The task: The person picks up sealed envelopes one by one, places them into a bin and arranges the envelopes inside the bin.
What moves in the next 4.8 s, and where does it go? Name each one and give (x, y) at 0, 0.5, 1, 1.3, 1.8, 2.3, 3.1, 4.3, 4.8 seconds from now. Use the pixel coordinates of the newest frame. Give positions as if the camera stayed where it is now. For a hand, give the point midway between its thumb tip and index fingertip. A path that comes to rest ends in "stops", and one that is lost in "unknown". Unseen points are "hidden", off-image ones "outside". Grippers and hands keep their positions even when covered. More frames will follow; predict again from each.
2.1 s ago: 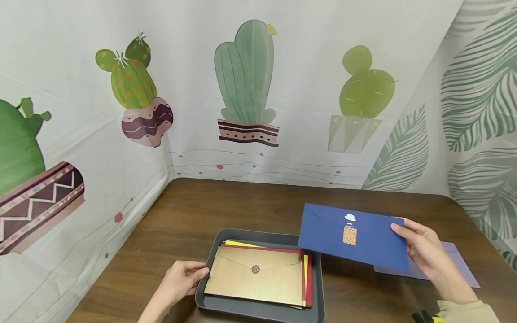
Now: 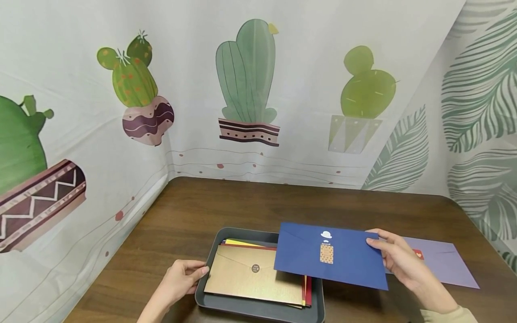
dark blue envelope: (330, 256) (324, 258) (318, 261) (314, 262) (306, 265) (299, 267) (286, 269) (264, 272) (260, 277)
right hand: (356, 236) (350, 237) (343, 239) (341, 239) (331, 241) (324, 242) (314, 245) (293, 250) (300, 247)

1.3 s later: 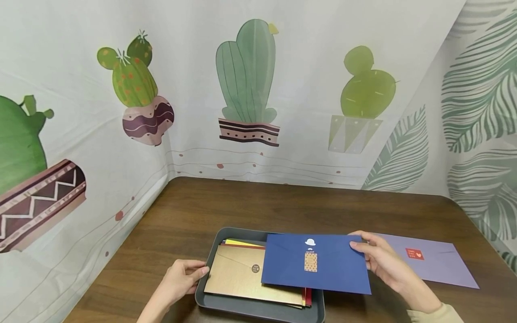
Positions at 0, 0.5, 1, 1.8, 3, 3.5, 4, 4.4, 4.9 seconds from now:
dark blue envelope: (314, 262) (306, 265) (299, 267) (286, 269) (264, 272) (260, 277) stops
right hand: (341, 239) (331, 241) (324, 242) (314, 245) (293, 250) (300, 247) (331, 236) (376, 237) unknown

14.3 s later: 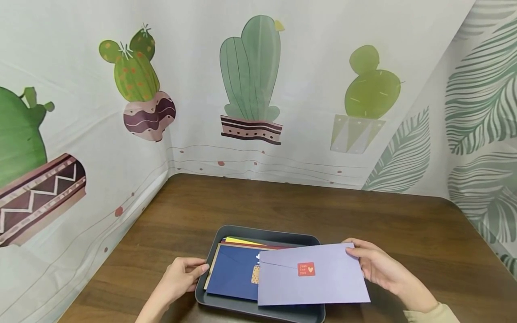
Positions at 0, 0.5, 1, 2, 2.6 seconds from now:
lavender envelope with red sticker: (311, 275) (301, 275) (293, 275) (274, 271) hidden
right hand: (338, 249) (328, 250) (320, 251) (303, 251) unknown

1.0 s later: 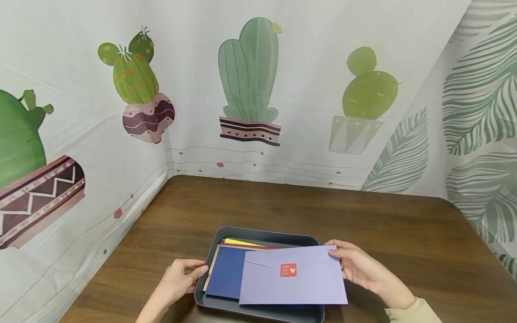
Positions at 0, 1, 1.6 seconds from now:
lavender envelope with red sticker: (292, 275) (273, 272) hidden
right hand: (319, 251) (302, 252) unknown

